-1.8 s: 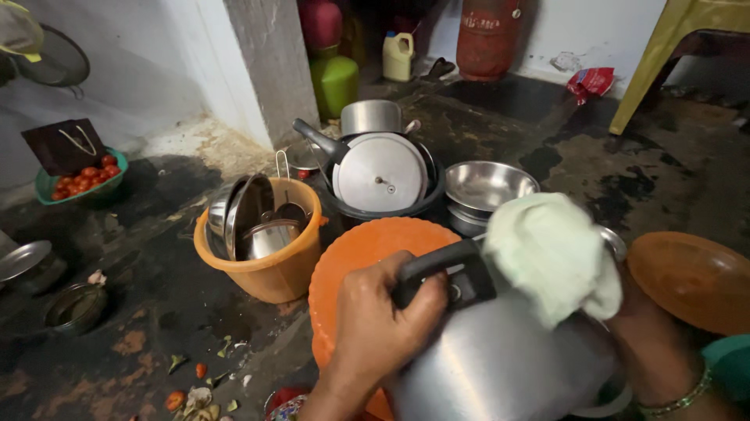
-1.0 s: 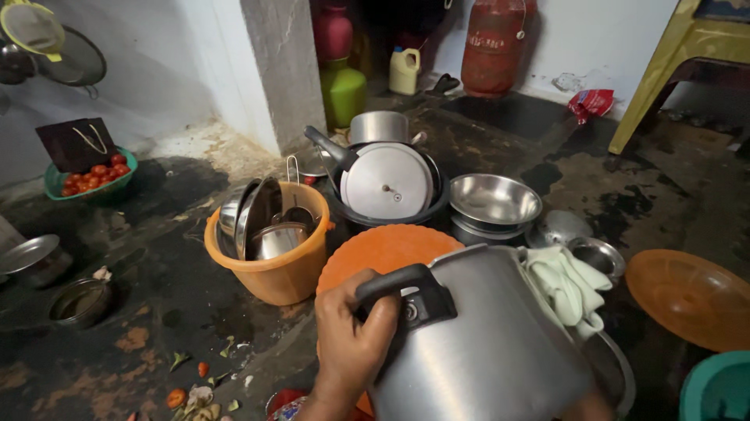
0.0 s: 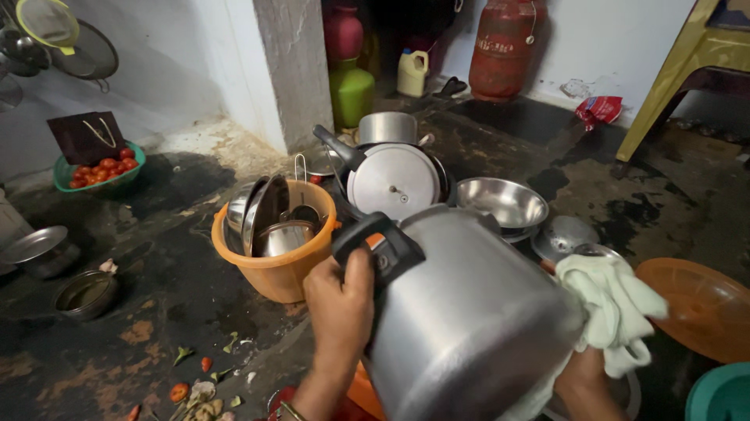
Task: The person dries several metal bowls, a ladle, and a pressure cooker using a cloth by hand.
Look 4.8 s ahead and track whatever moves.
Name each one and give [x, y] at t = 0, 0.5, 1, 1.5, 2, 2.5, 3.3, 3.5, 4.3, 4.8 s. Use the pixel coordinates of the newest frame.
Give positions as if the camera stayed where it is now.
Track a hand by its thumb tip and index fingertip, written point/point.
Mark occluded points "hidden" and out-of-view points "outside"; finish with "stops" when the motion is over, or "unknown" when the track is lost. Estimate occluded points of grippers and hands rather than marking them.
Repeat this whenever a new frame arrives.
aluminium pressure cooker pot with black handle: [469, 313] [466, 245] [458, 255] [459, 253] [477, 259] [455, 287] [450, 290] [467, 299] [494, 342] [478, 345]
pale green cloth: hidden hidden hidden hidden [478, 332] [524, 237] [536, 256] [585, 264] [572, 270] [523, 279]
left hand: [360, 250]/[369, 277] [402, 213]/[393, 235] [367, 204]/[364, 227] [375, 198]/[372, 221] [398, 199]/[389, 223] [374, 207]/[375, 230] [365, 214]/[367, 237] [375, 219]/[377, 238] [471, 221]/[472, 196] [461, 203]/[480, 177]

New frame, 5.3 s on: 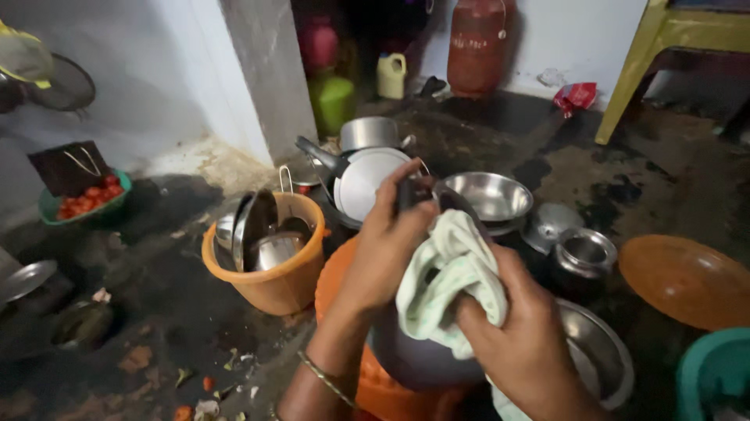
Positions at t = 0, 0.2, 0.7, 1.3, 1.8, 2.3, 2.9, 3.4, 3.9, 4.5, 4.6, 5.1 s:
aluminium pressure cooker pot with black handle: [428, 322] [419, 327] [425, 326] [427, 320] [432, 320] [442, 322] [445, 332] [471, 323] [452, 301] stops
pale green cloth: [451, 283] [450, 279] [469, 231] [438, 247] [446, 248] [462, 237] [458, 270] [472, 248] [518, 269] [489, 265] [487, 271] [490, 261]
left hand: [419, 204]/[420, 161] [413, 201]/[401, 172] [417, 198]/[419, 178] [404, 184]/[409, 178] [412, 191]/[418, 184] [418, 197]/[420, 186] [353, 247]/[363, 235] [442, 224]/[436, 198] [441, 202]/[444, 180] [432, 215]/[440, 187] [427, 214]/[434, 189] [433, 216]/[443, 190]
right hand: [466, 298]/[471, 249] [463, 280]/[450, 254] [466, 196]/[479, 171] [421, 243]/[433, 215] [438, 244]/[457, 209] [455, 228]/[473, 194] [453, 246]/[451, 210] [468, 238]/[474, 205] [506, 291]/[508, 240] [496, 219]/[504, 185] [491, 222]/[503, 182] [478, 212]/[497, 181]

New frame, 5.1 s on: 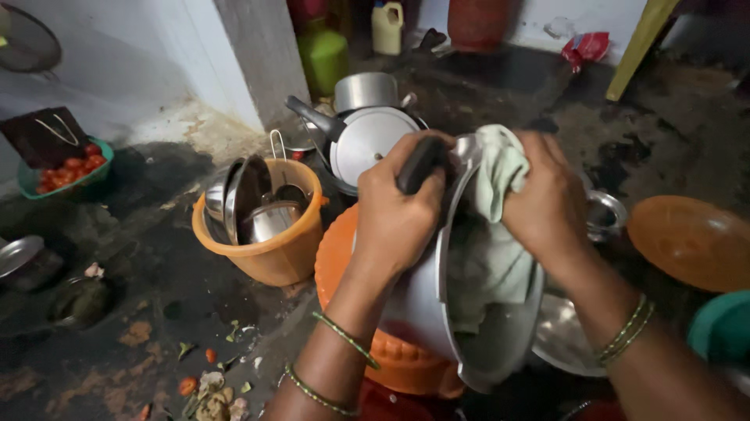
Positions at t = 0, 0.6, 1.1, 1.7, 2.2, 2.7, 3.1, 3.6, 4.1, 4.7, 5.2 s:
aluminium pressure cooker pot with black handle: [455, 271] [459, 263] [493, 255] [493, 272] [500, 268] [465, 251] [445, 250] [448, 239] [469, 261] [502, 292] [473, 276]
pale green cloth: [495, 222] [502, 267] [428, 270] [421, 278] [487, 271] [493, 318] [490, 311] [467, 285] [469, 268] [442, 307] [417, 289]
orange plastic stool with scalloped edge: [375, 304] [375, 304] [375, 304] [375, 304] [375, 304] [375, 304] [382, 342] [415, 338] [463, 402] stops
left hand: [435, 173]/[446, 142] [429, 167]/[437, 141] [448, 173]/[456, 145] [462, 172]/[478, 150] [472, 178]/[485, 158] [348, 178]/[370, 156] [348, 266]/[313, 248] [364, 287]/[338, 268] [369, 231]/[366, 212] [534, 222]/[495, 188] [503, 246]/[506, 165]
right hand: [483, 168]/[505, 133] [529, 244]/[534, 222] [458, 292]/[462, 241] [412, 308]/[424, 306] [436, 305]/[429, 272] [446, 359]/[467, 331] [450, 362]/[466, 332] [434, 317]/[447, 298] [428, 297]/[432, 287] [437, 344]/[413, 314] [401, 303]/[403, 266]

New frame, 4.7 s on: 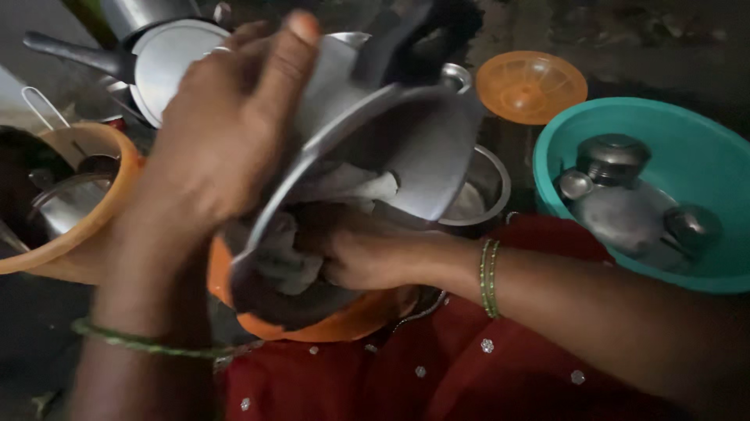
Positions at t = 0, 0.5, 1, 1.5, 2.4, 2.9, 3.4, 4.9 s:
aluminium pressure cooker pot with black handle: [346, 175] [304, 169] [292, 157] [279, 145] [279, 141] [257, 136] [297, 137] [285, 173]
pale green cloth: [305, 222] [266, 213] [284, 117] [299, 75] [330, 144] [326, 105] [332, 125] [283, 104]
left hand: [301, 49]/[283, 45] [288, 102]/outside unknown
right hand: [313, 262]/[276, 243] [252, 236]/[236, 193] [288, 144]/[267, 112] [238, 149]/[220, 115] [276, 217]/[275, 202] [267, 203]/[266, 187] [257, 202]/[256, 188] [280, 176]/[272, 143]

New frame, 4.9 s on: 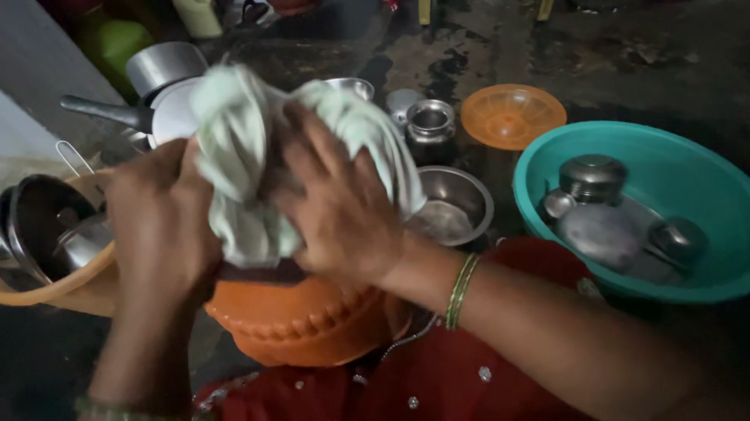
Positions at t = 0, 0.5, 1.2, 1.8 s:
aluminium pressure cooker pot with black handle: [281, 205] [256, 204] [263, 215] [284, 193]
pale green cloth: [281, 146] [267, 104] [305, 119] [284, 54]
left hand: [193, 136]/[208, 153] [178, 136]/[204, 153] [128, 124]/[210, 189] [209, 168]/[208, 183]
right hand: [278, 207]/[271, 180] [260, 153]/[272, 115] [269, 210]/[247, 160] [242, 107]/[263, 94]

